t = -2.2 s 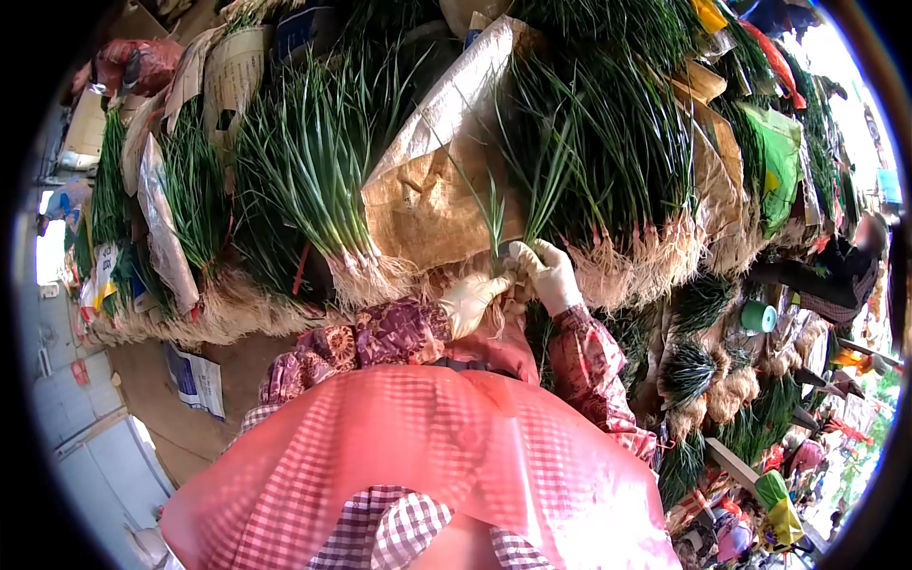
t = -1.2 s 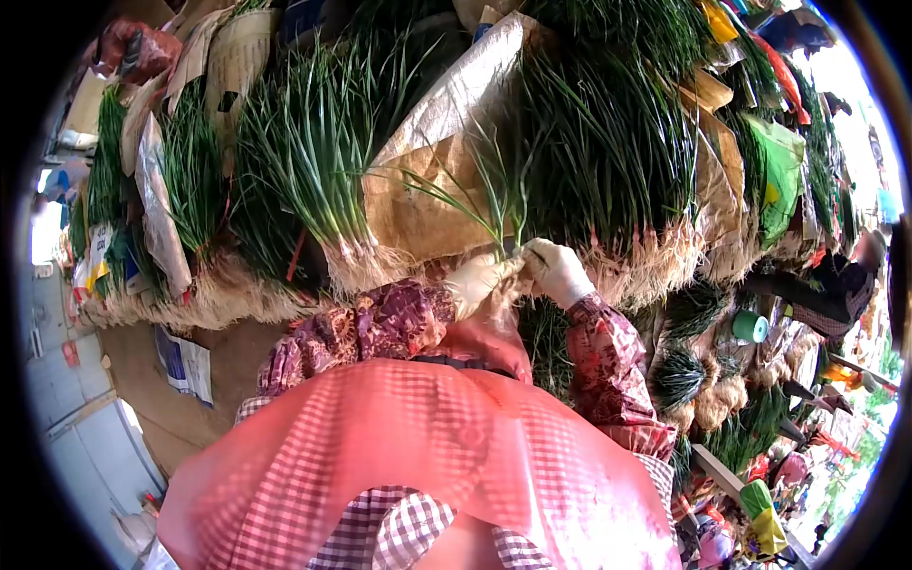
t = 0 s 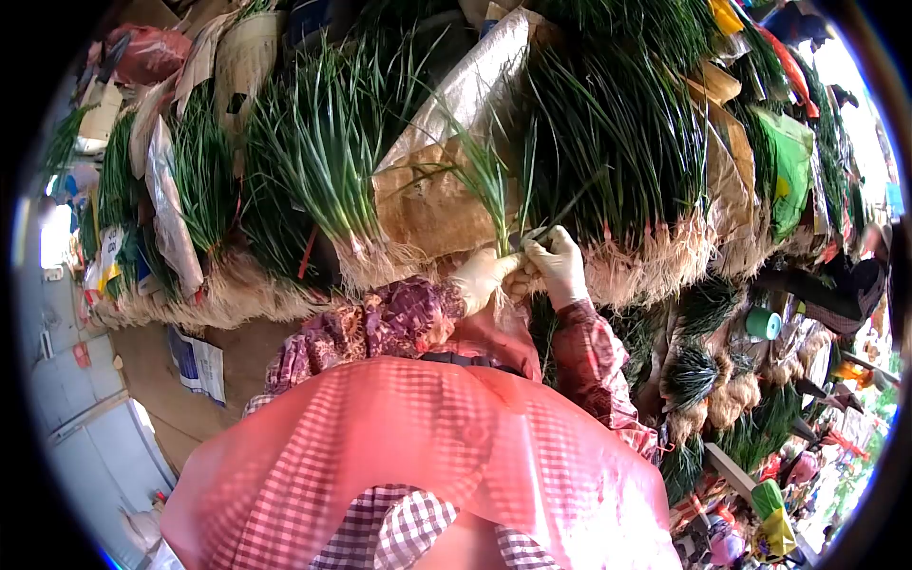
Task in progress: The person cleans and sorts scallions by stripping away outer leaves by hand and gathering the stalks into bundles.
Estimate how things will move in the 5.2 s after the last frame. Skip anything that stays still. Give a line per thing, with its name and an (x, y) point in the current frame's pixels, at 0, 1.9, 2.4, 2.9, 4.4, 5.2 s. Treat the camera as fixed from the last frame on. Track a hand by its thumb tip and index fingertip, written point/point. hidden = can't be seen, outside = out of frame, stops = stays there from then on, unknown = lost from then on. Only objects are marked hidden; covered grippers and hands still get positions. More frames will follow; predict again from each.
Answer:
bunch of scallions: (499, 221) (479, 223) (467, 219) (482, 216) (472, 220) (474, 222)
left hand: (522, 256)/(529, 260) (490, 257)/(506, 260) (494, 251)/(503, 247) (504, 255)/(510, 252) (493, 270)/(494, 264) (492, 271)/(497, 261)
right hand: (535, 239)/(538, 238) (567, 303)/(561, 307) (552, 227)/(551, 224) (515, 266)/(514, 265) (546, 231)/(551, 226) (525, 250)/(521, 247)

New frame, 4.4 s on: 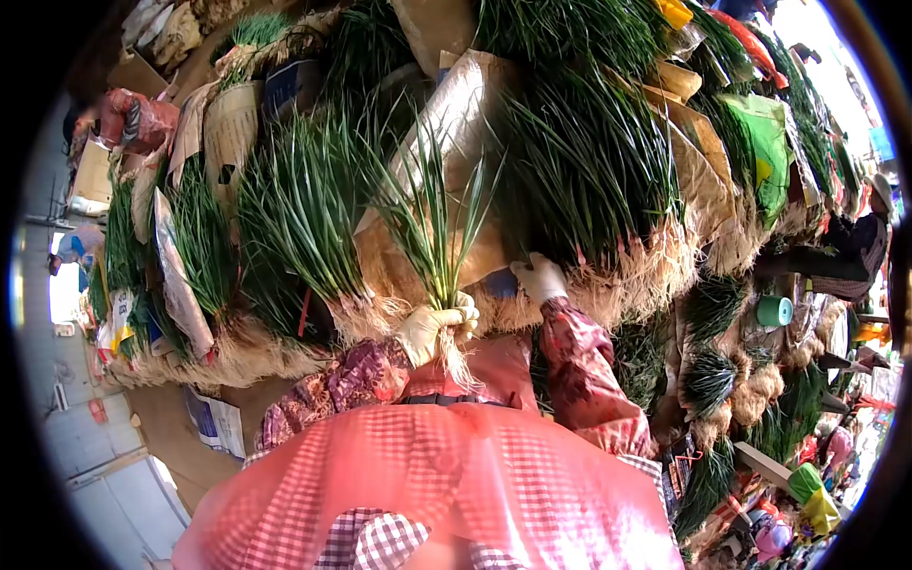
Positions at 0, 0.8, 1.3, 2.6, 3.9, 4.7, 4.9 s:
bunch of scallions: (440, 268) (442, 270) (443, 270) (463, 266) (463, 270) (426, 261) (430, 260)
left hand: (466, 312)/(467, 307) (465, 314)/(469, 303) (468, 314)/(474, 303) (484, 305)/(488, 309) (482, 313)/(488, 306) (446, 308)/(457, 303) (451, 301)/(460, 289)
right hand: (522, 267)/(527, 261) (496, 289)/(493, 287) (528, 265)/(539, 250) (485, 282)/(487, 288) (506, 285)/(503, 287) (579, 298)/(580, 285) (547, 261)/(554, 257)

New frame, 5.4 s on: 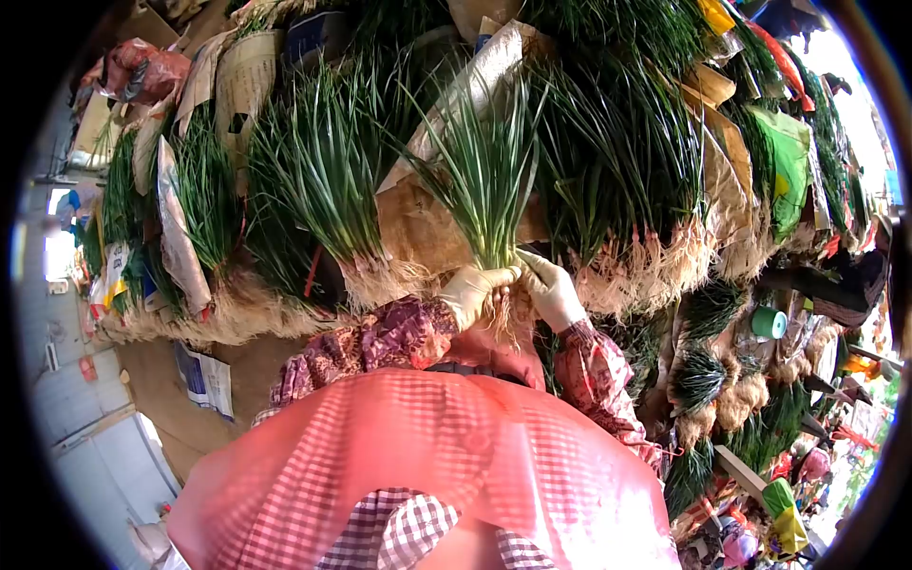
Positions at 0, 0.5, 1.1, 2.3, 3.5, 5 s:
bunch of scallions: (492, 225) (473, 237) (511, 241) (472, 244) (490, 242) (491, 257)
left hand: (511, 275)/(515, 266) (482, 286)/(493, 267) (527, 290)/(528, 286) (485, 292)/(497, 273) (501, 300)/(510, 287) (506, 316)/(511, 305)
right hand: (522, 264)/(521, 252) (535, 282)/(538, 287) (537, 267)/(532, 267) (554, 268)/(567, 263) (573, 282)/(573, 281) (530, 285)/(519, 287)

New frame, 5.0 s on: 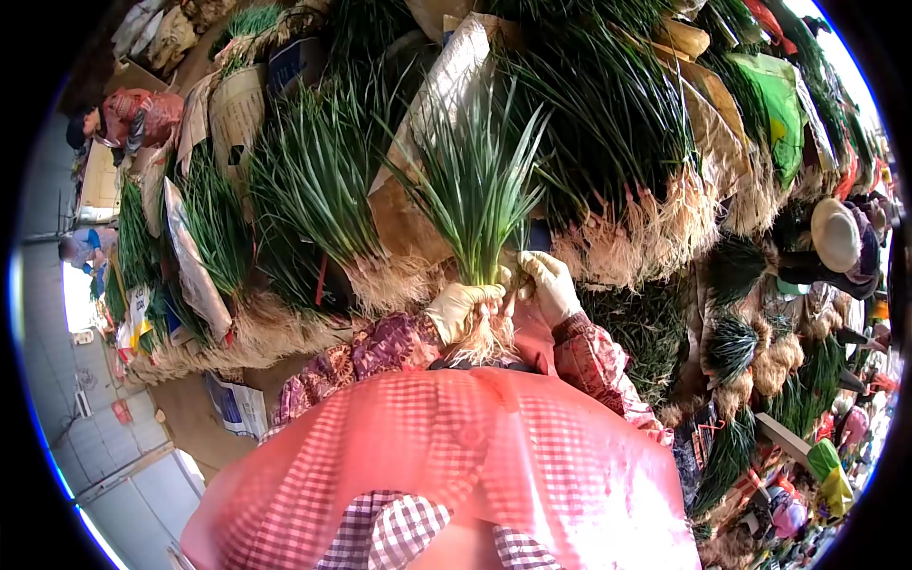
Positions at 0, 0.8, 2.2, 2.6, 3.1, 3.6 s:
bunch of scallions: (479, 235) (481, 238) (474, 216) (467, 226) (469, 225) (440, 225)
single scallion: hidden hidden (539, 199) (518, 204) (541, 215) hidden
left hand: (501, 291)/(507, 280) (499, 298)/(505, 287) (496, 267)/(509, 253) (489, 285)/(500, 280) (483, 291)/(494, 273) (457, 275)/(475, 249)
right hand: (524, 259)/(514, 263) (517, 268)/(517, 271) (559, 222)/(555, 216) (507, 226)/(512, 223) (568, 241)/(564, 242) (562, 268)/(569, 258)

